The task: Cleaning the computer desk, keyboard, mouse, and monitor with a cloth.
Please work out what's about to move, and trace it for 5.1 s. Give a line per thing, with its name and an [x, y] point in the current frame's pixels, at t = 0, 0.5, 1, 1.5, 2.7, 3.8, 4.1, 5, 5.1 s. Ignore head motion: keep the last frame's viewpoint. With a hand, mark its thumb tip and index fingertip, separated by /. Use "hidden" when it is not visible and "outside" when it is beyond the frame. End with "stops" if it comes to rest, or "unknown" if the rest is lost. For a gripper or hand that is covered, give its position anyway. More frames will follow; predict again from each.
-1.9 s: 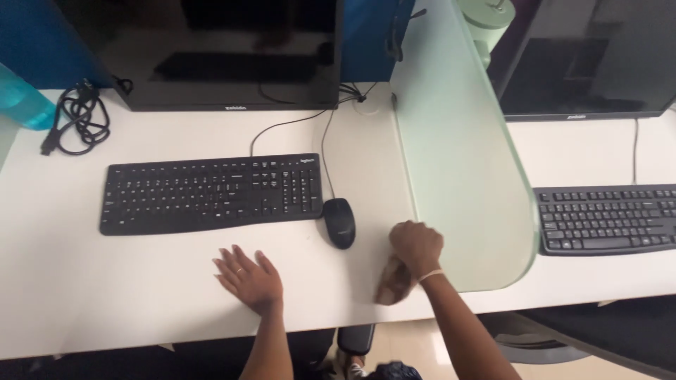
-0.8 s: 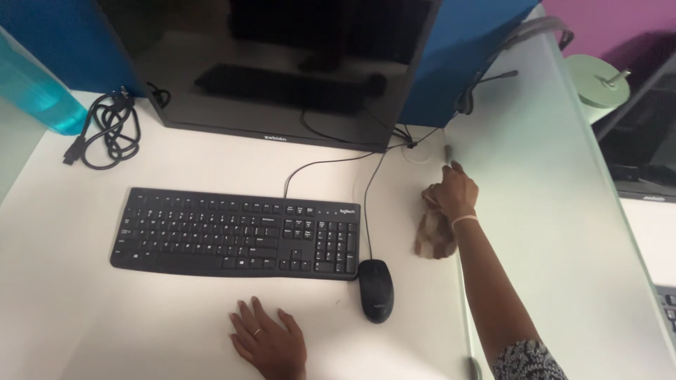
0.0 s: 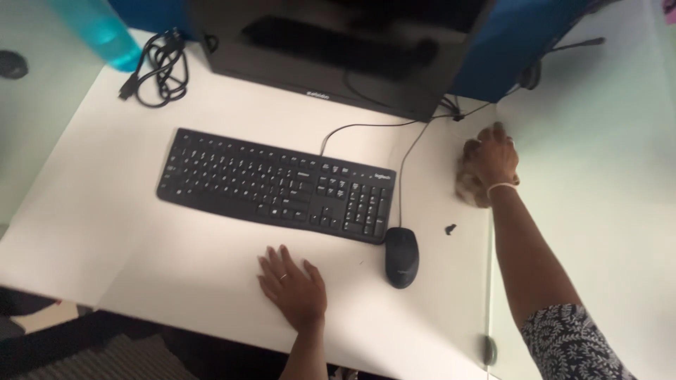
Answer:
brown and beige checked cloth: [470, 182] [447, 252] [447, 320] [436, 339] [340, 329] [399, 271] [397, 269] [424, 231] [416, 229]
black wired mouse: [401, 256] [401, 256] [401, 256] [401, 256] [401, 256] [392, 243] [409, 239] [438, 304] [438, 304]
left hand: [304, 263]/[280, 248] [304, 256]/[279, 242] [307, 291]/[291, 248] [233, 296]/[235, 254] [283, 369]/[282, 313] [249, 345]/[255, 293] [249, 355]/[264, 303] [183, 309]/[198, 260] [182, 326]/[198, 275]
right hand: [472, 146]/[483, 135] [441, 229]/[449, 210] [440, 310]/[447, 290] [425, 337]/[431, 308] [344, 338]/[339, 317] [376, 243]/[420, 230] [402, 245]/[429, 237] [435, 215]/[459, 205] [425, 213]/[442, 199]

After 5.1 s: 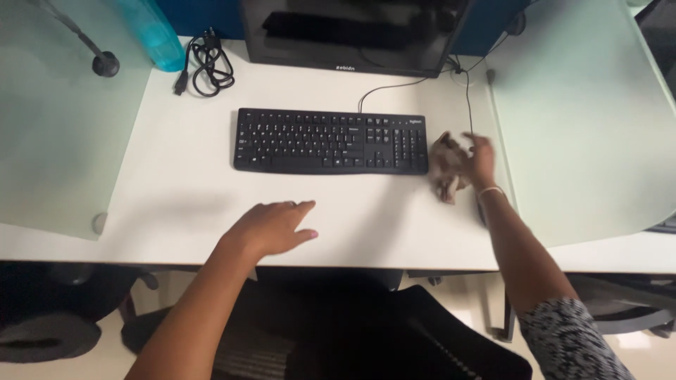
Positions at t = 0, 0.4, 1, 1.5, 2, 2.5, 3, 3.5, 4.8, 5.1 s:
brown and beige checked cloth: [447, 167] [447, 198] [310, 235] [439, 159] [439, 171] [452, 206] [448, 217] [373, 191] [411, 150] [411, 150]
black Logitech keyboard: [331, 141] [331, 141] [331, 141] [331, 141] [339, 164] [354, 193] [352, 199] [339, 191] stops
small white paper slip: hidden hidden hidden hidden hidden [354, 152] [354, 152] [354, 152] [362, 165] [363, 167]
left hand: [315, 233]/[310, 202] [319, 227]/[313, 198] [302, 220]/[302, 195] [220, 145]/[218, 154] [248, 140]/[255, 174] [268, 173]/[265, 197] [268, 181]/[265, 201] [247, 182]/[247, 185] [243, 195]/[238, 195] [242, 195]/[237, 195]
right hand: [453, 150]/[463, 139] [423, 192]/[436, 171] [322, 240]/[308, 232] [449, 139]/[443, 150] [449, 151]/[436, 165] [462, 185]/[451, 201] [458, 193]/[453, 208] [376, 195]/[381, 195] [363, 179]/[369, 173] [366, 180]/[372, 169]

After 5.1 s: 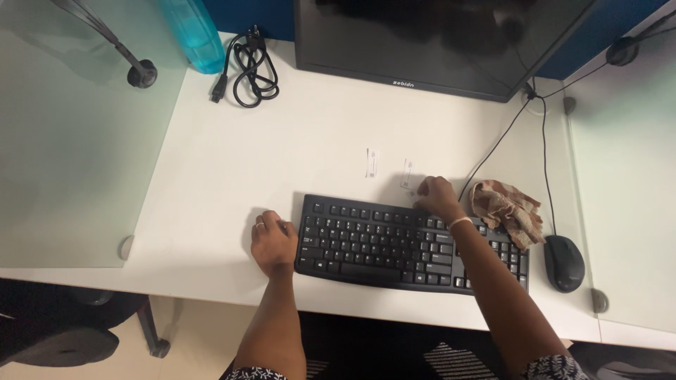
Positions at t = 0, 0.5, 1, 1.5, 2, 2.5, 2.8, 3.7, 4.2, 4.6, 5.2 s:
brown and beige checked cloth: [508, 211] [508, 211] [508, 211] [508, 211] [508, 211] [508, 211] [508, 211] [438, 164] [412, 145] [424, 128] [456, 134]
small white paper slip: [415, 193] [430, 164] [412, 160] hidden hidden hidden hidden hidden hidden hidden hidden
small white paper slip: [408, 172] [408, 172] [408, 172] [400, 170] [371, 153] hidden hidden hidden hidden hidden hidden
small white paper slip: [371, 163] [371, 163] [371, 163] [371, 163] [363, 151] [387, 186] hidden hidden hidden hidden hidden
left hand: [281, 221]/[275, 221] [280, 218]/[274, 218] [279, 217]/[273, 216] [277, 218]/[271, 219] [277, 219]/[272, 219] [278, 222]/[272, 222] [279, 221]/[273, 221] [282, 220]/[276, 219] [286, 215]/[276, 207] [309, 210]/[274, 178] [304, 224]/[287, 163]
right hand: [414, 206]/[422, 194] [433, 172]/[436, 156] [396, 165]/[422, 165] [391, 181]/[409, 177] [365, 169]/[376, 154] [398, 188]/[394, 190] [378, 181]/[386, 203] [407, 167]/[409, 148] [422, 136]/[419, 129] [409, 133]/[412, 112] [456, 105]/[471, 98]

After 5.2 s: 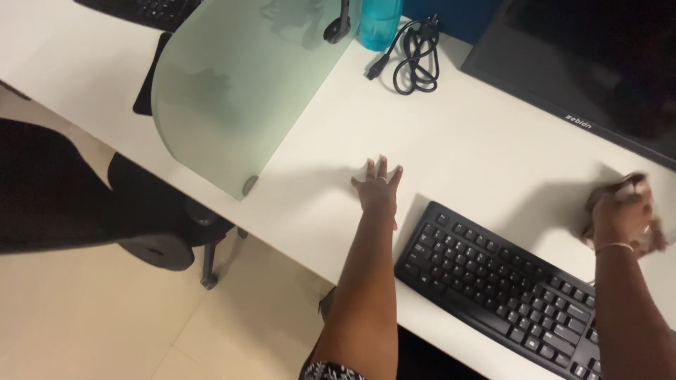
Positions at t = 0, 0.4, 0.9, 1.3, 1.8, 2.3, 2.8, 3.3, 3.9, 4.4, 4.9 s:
brown and beige checked cloth: [625, 211] [474, 127] [444, 142] [309, 176] [309, 143] [341, 200] [434, 281] outside [609, 368] [612, 351] [628, 312]
black Logitech keyboard: [533, 303] [533, 303] [533, 303] [533, 303] [533, 303] [533, 303] [533, 303] [533, 303] [517, 317] [474, 259] [465, 250]
left hand: [393, 232]/[400, 166] [388, 218]/[400, 166] [304, 186]/[314, 148] [288, 229]/[289, 168] [298, 230]/[282, 163] [281, 225]/[268, 166] [279, 228]/[279, 167] [419, 232]/[406, 194] [403, 212]/[362, 206] [394, 189]/[363, 180] [385, 203]/[355, 176]
right hand: [610, 178]/[630, 176] [482, 118]/[462, 111] [431, 154]/[425, 134] [332, 171]/[316, 156] [321, 163]/[296, 154] [363, 226]/[350, 222] [445, 287]/[429, 268] outside [600, 348]/[586, 344] [605, 314]/[597, 302] [567, 321]/[566, 297]

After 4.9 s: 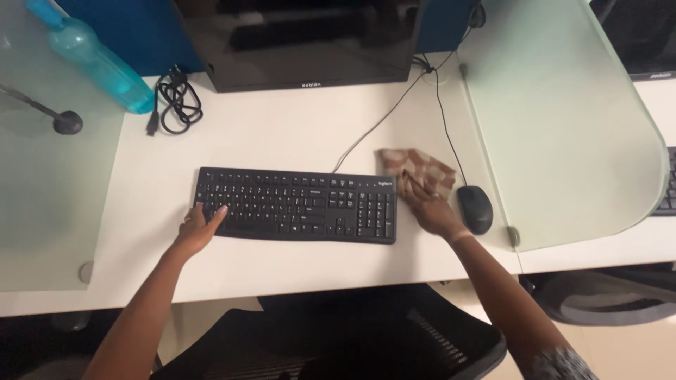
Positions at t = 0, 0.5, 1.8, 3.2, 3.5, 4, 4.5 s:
brown and beige checked cloth: [418, 172] [493, 264] [456, 224] [442, 200] [455, 211] [260, 197] [103, 265]
black Logitech keyboard: [296, 205] [303, 200] [301, 193] [298, 239] stops
left hand: [225, 209]/[197, 202] [233, 194]/[214, 192] [233, 183]/[219, 189] [262, 189]/[243, 179] [298, 172]/[286, 144] [262, 208]/[246, 156] [109, 272]/[64, 247]
right hand: [413, 203]/[401, 187] [513, 256]/[513, 254] [455, 201]/[450, 188] [463, 187]/[457, 180] [456, 201]/[449, 183] [268, 215]/[259, 200] [277, 201]/[283, 201]

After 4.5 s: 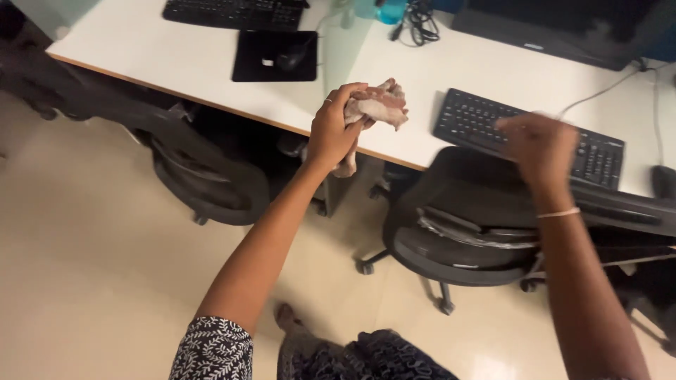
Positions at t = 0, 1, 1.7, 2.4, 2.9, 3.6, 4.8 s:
brown and beige checked cloth: [372, 111] [332, 147] [324, 195] [457, 203] [437, 204] [414, 234] [407, 228]
black mouse pad: [275, 56] [275, 56] [275, 56] [275, 56] [275, 56] [275, 56] [489, 198]
black wired mouse with rounded body: [290, 57] [290, 57] [290, 57] [290, 57] [290, 57] [290, 57] [502, 203]
left hand: [365, 120]/[366, 85] [327, 148]/[321, 118] [338, 177]/[332, 157] [458, 197]/[452, 183] [442, 203]/[427, 185] [425, 229]/[411, 211] [410, 226]/[398, 206]
right hand: [504, 123]/[505, 126] [463, 107]/[452, 156] [409, 159]/[406, 200] [503, 186]/[490, 216] [605, 187]/[569, 223] [494, 202]/[483, 232] [519, 232]/[524, 227]

